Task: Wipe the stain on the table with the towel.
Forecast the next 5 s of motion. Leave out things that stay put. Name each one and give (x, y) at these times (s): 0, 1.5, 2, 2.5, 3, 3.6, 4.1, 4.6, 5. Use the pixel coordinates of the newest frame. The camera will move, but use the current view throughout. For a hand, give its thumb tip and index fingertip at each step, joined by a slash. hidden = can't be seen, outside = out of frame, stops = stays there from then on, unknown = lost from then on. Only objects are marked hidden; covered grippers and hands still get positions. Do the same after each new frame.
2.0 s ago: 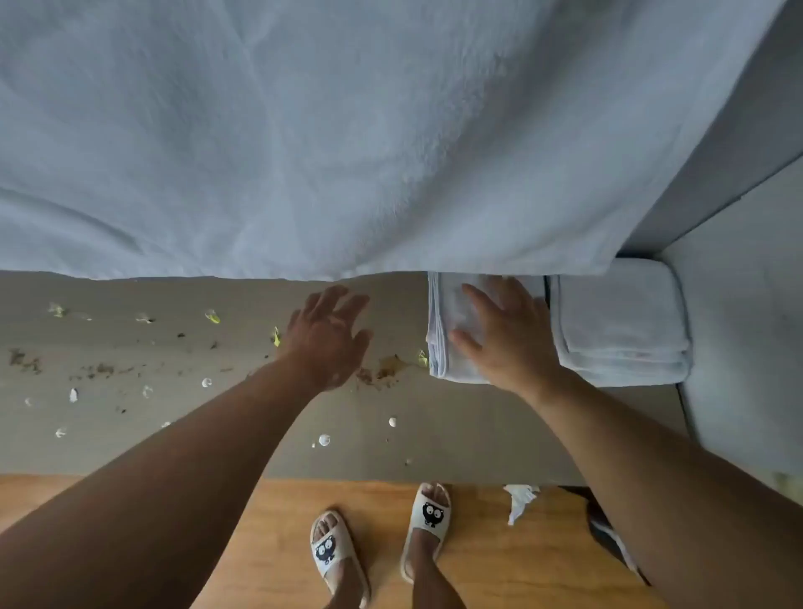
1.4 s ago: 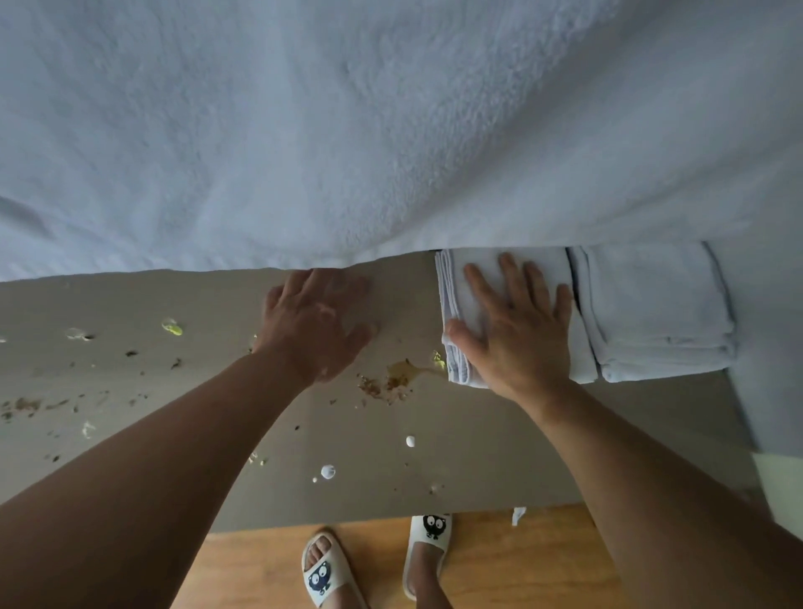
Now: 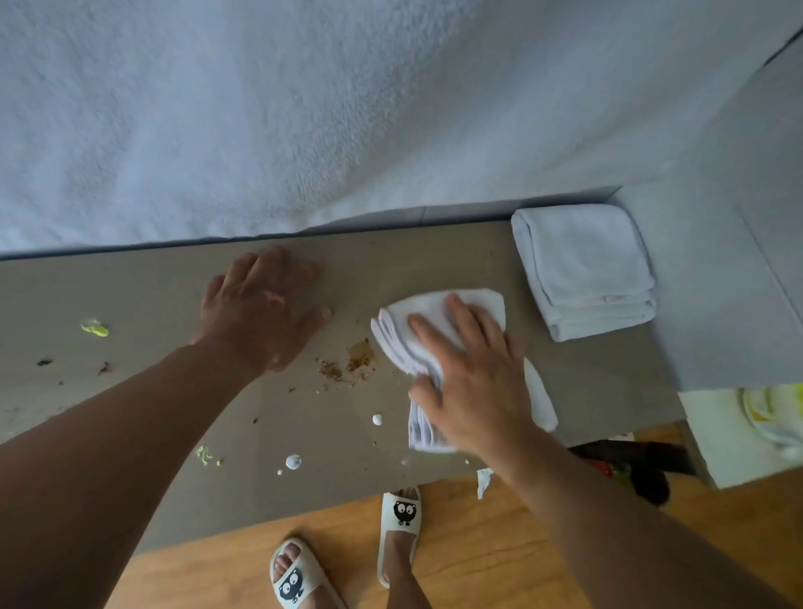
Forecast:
white towel: (459, 367) (453, 366) (366, 427) (426, 344) (220, 527) (332, 433) (341, 423) (287, 336) (189, 475)
left hand: (328, 303)/(316, 260) (129, 537)/(97, 498) (132, 532)/(96, 490) (132, 533)/(95, 489) (121, 581)/(83, 508) (37, 597)/outside (20, 571)/outside (32, 572)/outside (17, 576)/outside
right hand: (423, 376)/(422, 324) (419, 358)/(424, 317) (329, 449)/(314, 394) (390, 347)/(392, 304) (175, 568)/(166, 498) (287, 430)/(308, 377) (315, 426)/(324, 374) (241, 339)/(256, 297) (143, 505)/(135, 448)

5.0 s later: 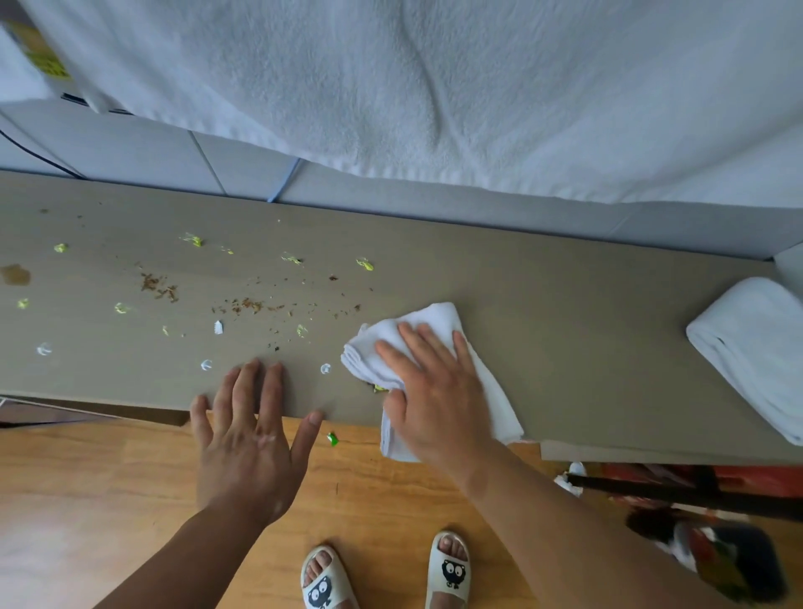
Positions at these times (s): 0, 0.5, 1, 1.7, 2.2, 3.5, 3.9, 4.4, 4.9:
white towel: (427, 379) (425, 511) (475, 509) (540, 378) (530, 382) (404, 408) (448, 400) (431, 353) (433, 284)
left hand: (311, 413)/(271, 375) (315, 444)/(317, 416) (466, 406)/(441, 454) (374, 461)/(358, 474) (481, 427)/(481, 403) (384, 463)/(354, 339) (380, 364)/(362, 349) (314, 358)/(315, 324) (189, 379)/(147, 347)
right hand: (399, 389)/(385, 352) (428, 484)/(389, 431) (478, 489)/(465, 393) (617, 277)/(594, 312) (503, 274)/(508, 278) (453, 443)/(447, 390) (478, 370)/(491, 340) (378, 343)/(456, 323) (380, 262)/(435, 233)

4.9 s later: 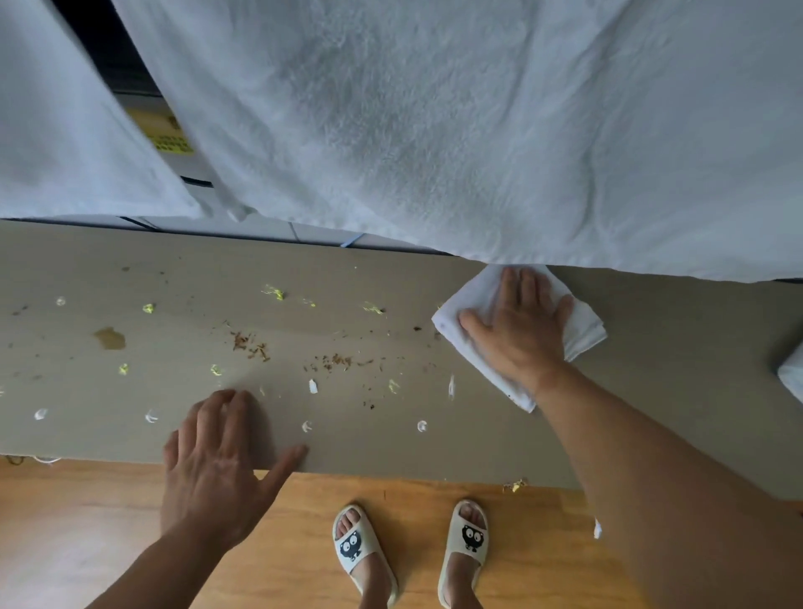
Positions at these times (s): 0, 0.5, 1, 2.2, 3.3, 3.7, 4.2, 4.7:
white towel: (517, 330) (419, 427) (570, 338) (500, 384) (330, 408) (400, 320) (295, 423) (297, 303)
left hand: (297, 447)/(244, 407) (296, 449)/(243, 402) (297, 453)/(240, 395) (277, 460)/(241, 396) (240, 455)/(226, 406) (173, 446)/(136, 399) (166, 450)/(135, 397) (168, 455)/(138, 397)
right hand: (464, 311)/(512, 274) (368, 446)/(370, 390) (541, 323)/(548, 304) (453, 365)/(488, 332) (281, 428)/(286, 377) (359, 311)/(380, 277) (272, 446)/(252, 394) (260, 295)/(270, 267)

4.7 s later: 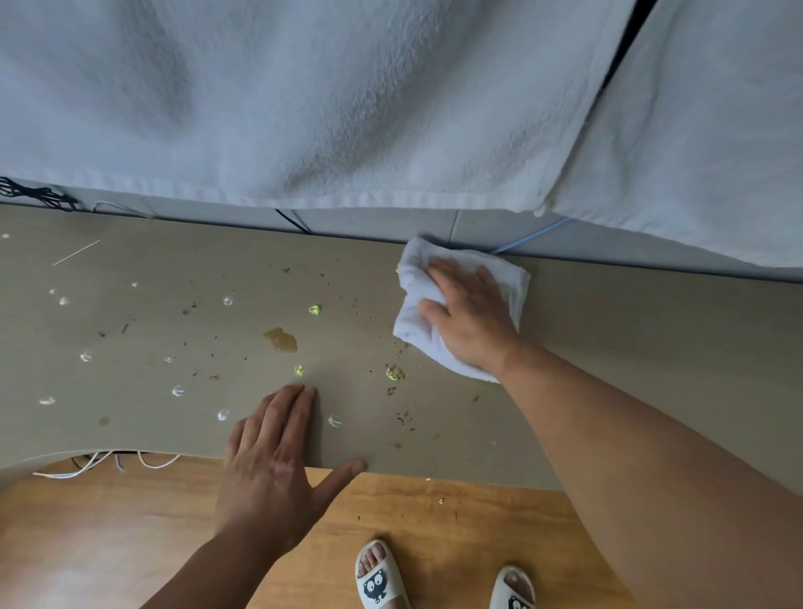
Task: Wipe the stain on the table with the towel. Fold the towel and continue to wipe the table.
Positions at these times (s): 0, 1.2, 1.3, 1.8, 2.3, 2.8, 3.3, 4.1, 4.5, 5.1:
white towel: (460, 308) (673, 471) (713, 479) outside outside outside outside (188, 602) (237, 490) (376, 547)
left hand: (358, 461)/(306, 400) (429, 474)/(382, 431) (479, 501)/(431, 451) outside outside outside outside (85, 563)/(207, 529) (166, 550)/(122, 456) (300, 505)/(290, 502)
right hand: (428, 299)/(427, 271) (650, 524)/(629, 453) (686, 525)/(669, 457) outside/(797, 556) outside outside outside/(248, 513) outside/(133, 562) (314, 507)/(319, 459) (436, 507)/(461, 496)

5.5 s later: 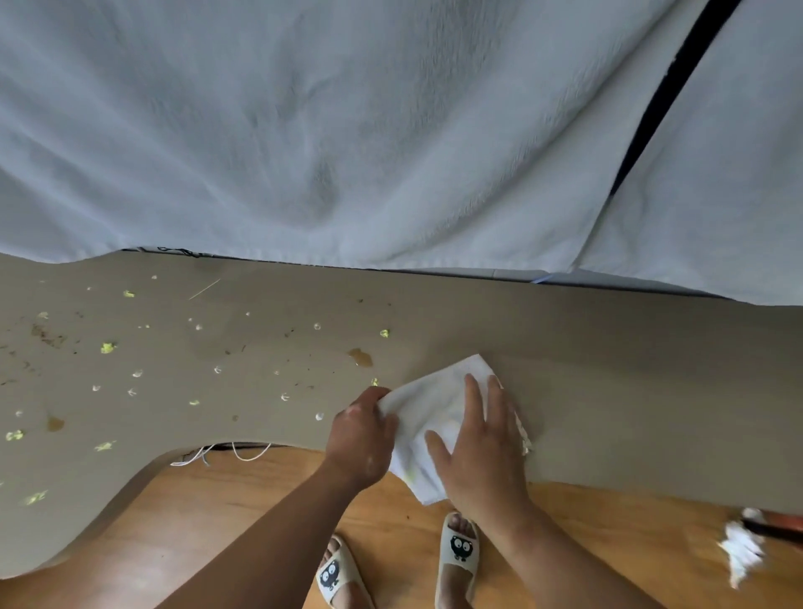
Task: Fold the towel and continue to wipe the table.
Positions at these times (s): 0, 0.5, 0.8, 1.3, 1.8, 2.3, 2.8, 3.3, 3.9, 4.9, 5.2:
white towel: (449, 424) (438, 405) (447, 336) (375, 389) (520, 425) (335, 425) (418, 383) (332, 424) (320, 361) (274, 428) (318, 363)
left hand: (389, 413)/(391, 395) (266, 417)/(243, 406) (253, 431)/(242, 409) (250, 431)/(240, 404) (250, 432)/(239, 404) (251, 431)/(238, 402) (251, 433)/(240, 405) (177, 440)/(168, 423) (183, 432)/(167, 408) stops
right hand: (427, 429)/(470, 375) (380, 404)/(433, 360) (407, 318)/(440, 284) (340, 390)/(340, 347) (494, 410)/(516, 373) (294, 431)/(312, 381) (386, 360)/(417, 328) (302, 437)/(309, 387) (283, 353)/(304, 315) (244, 446)/(244, 406) (292, 356)/(297, 320)

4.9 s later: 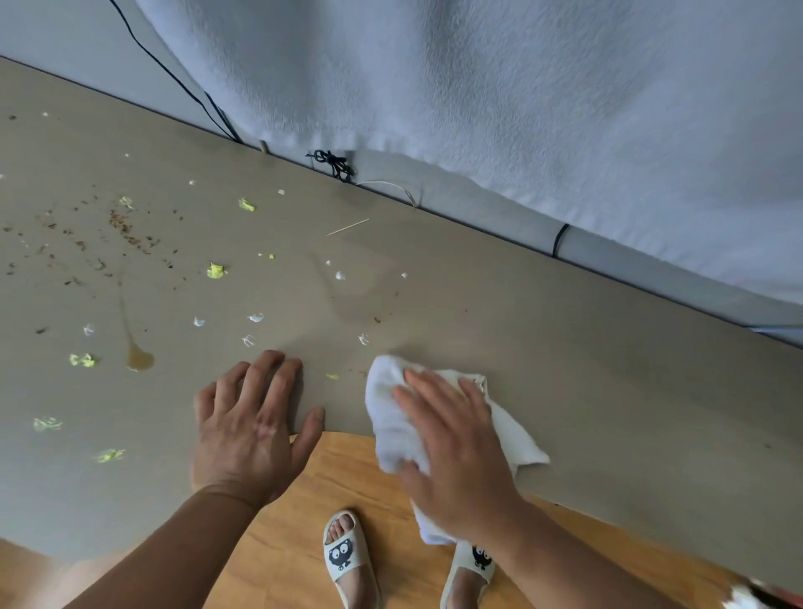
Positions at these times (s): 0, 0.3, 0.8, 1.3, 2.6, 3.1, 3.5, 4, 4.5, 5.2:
white towel: (442, 439) (503, 368) (406, 352) (441, 333) (367, 295) (403, 333) (386, 371) (383, 282) (519, 373) (323, 424)
left hand: (314, 411)/(287, 371) (315, 411)/(287, 372) (313, 412)/(285, 370) (307, 418)/(283, 372) (290, 421)/(273, 372) (285, 419)/(275, 379) (285, 418)/(273, 377) (290, 411)/(271, 380) (291, 412)/(271, 378) (206, 492)/(206, 445)
right hand: (401, 454)/(397, 397) (473, 351)/(471, 302) (367, 365)/(348, 312) (408, 316)/(403, 269) (334, 317)/(302, 267) (368, 319)/(358, 276) (348, 387)/(324, 342) (344, 266)/(351, 224) (492, 357)/(484, 313) (291, 480)/(278, 422)

